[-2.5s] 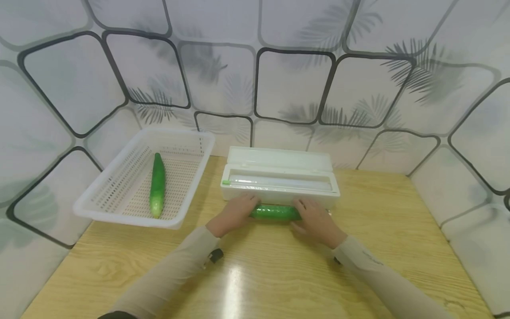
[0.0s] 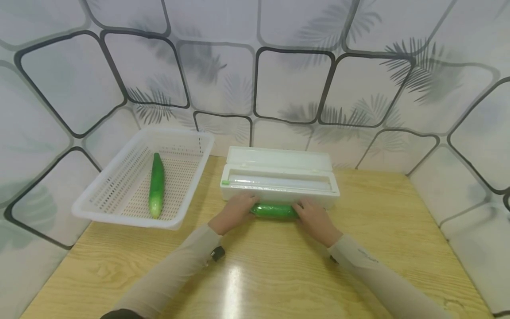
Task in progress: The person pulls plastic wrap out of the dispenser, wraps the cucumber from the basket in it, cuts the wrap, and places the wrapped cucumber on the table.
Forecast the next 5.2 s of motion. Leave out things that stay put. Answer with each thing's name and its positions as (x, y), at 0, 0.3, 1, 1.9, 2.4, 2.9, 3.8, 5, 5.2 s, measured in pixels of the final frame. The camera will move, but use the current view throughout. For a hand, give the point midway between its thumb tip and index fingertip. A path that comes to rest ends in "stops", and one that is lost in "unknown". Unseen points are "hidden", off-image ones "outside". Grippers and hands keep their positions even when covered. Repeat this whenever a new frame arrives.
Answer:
clear plastic wrap sheet: (277, 202) (277, 202) (276, 203) (277, 201) (277, 202) (276, 201) (277, 201) (291, 200) (291, 200)
left hand: (256, 210) (256, 211) (258, 210) (256, 208) (257, 206) (257, 206) (250, 208) (232, 187) (231, 184)
right hand: (294, 210) (294, 210) (296, 210) (295, 208) (295, 208) (295, 208) (297, 213) (237, 184) (229, 184)

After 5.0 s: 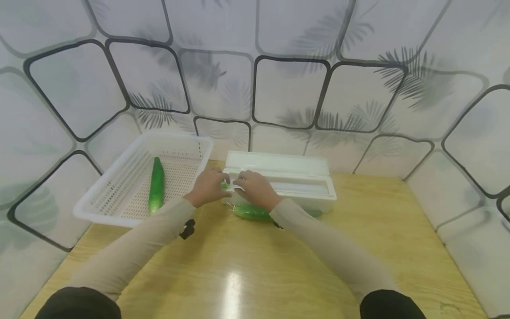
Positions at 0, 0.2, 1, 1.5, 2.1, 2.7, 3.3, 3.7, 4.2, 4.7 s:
right hand: (235, 187) (227, 187) (223, 188) (225, 188) (228, 188) (244, 188) (244, 189) (245, 188) (254, 190) (264, 191)

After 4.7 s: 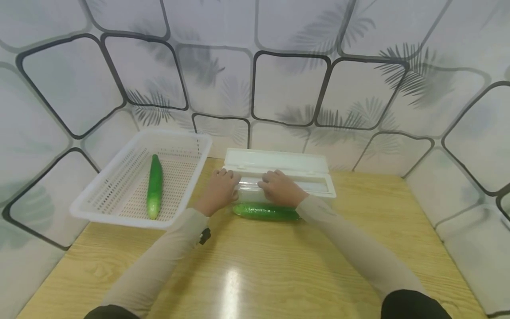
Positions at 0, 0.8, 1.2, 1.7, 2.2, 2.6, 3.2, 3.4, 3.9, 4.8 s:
right hand: (263, 189) (269, 190) (268, 192) (272, 191) (278, 189) (291, 191) (304, 192) (310, 193) (323, 193) (323, 193)

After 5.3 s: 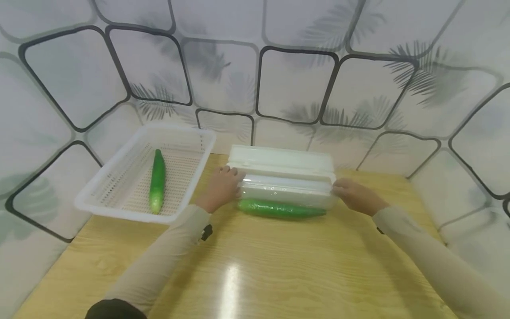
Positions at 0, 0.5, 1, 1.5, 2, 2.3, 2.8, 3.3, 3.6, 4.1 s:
green cucumber: (281, 210) (281, 210) (281, 210) (280, 209) (278, 209) (278, 219) (278, 233) (278, 235) (277, 231) (277, 228)
clear plastic wrap sheet: (282, 199) (282, 199) (282, 199) (280, 201) (278, 203) (278, 214) (278, 223) stops
left hand: (241, 183) (239, 183) (239, 183) (240, 179) (259, 198) (266, 215) (260, 231) (260, 234) (260, 229) (260, 225)
right hand: (334, 191) (333, 192) (319, 195) (290, 210) (287, 209) (288, 219) (289, 233) (288, 235) (288, 233) (288, 229)

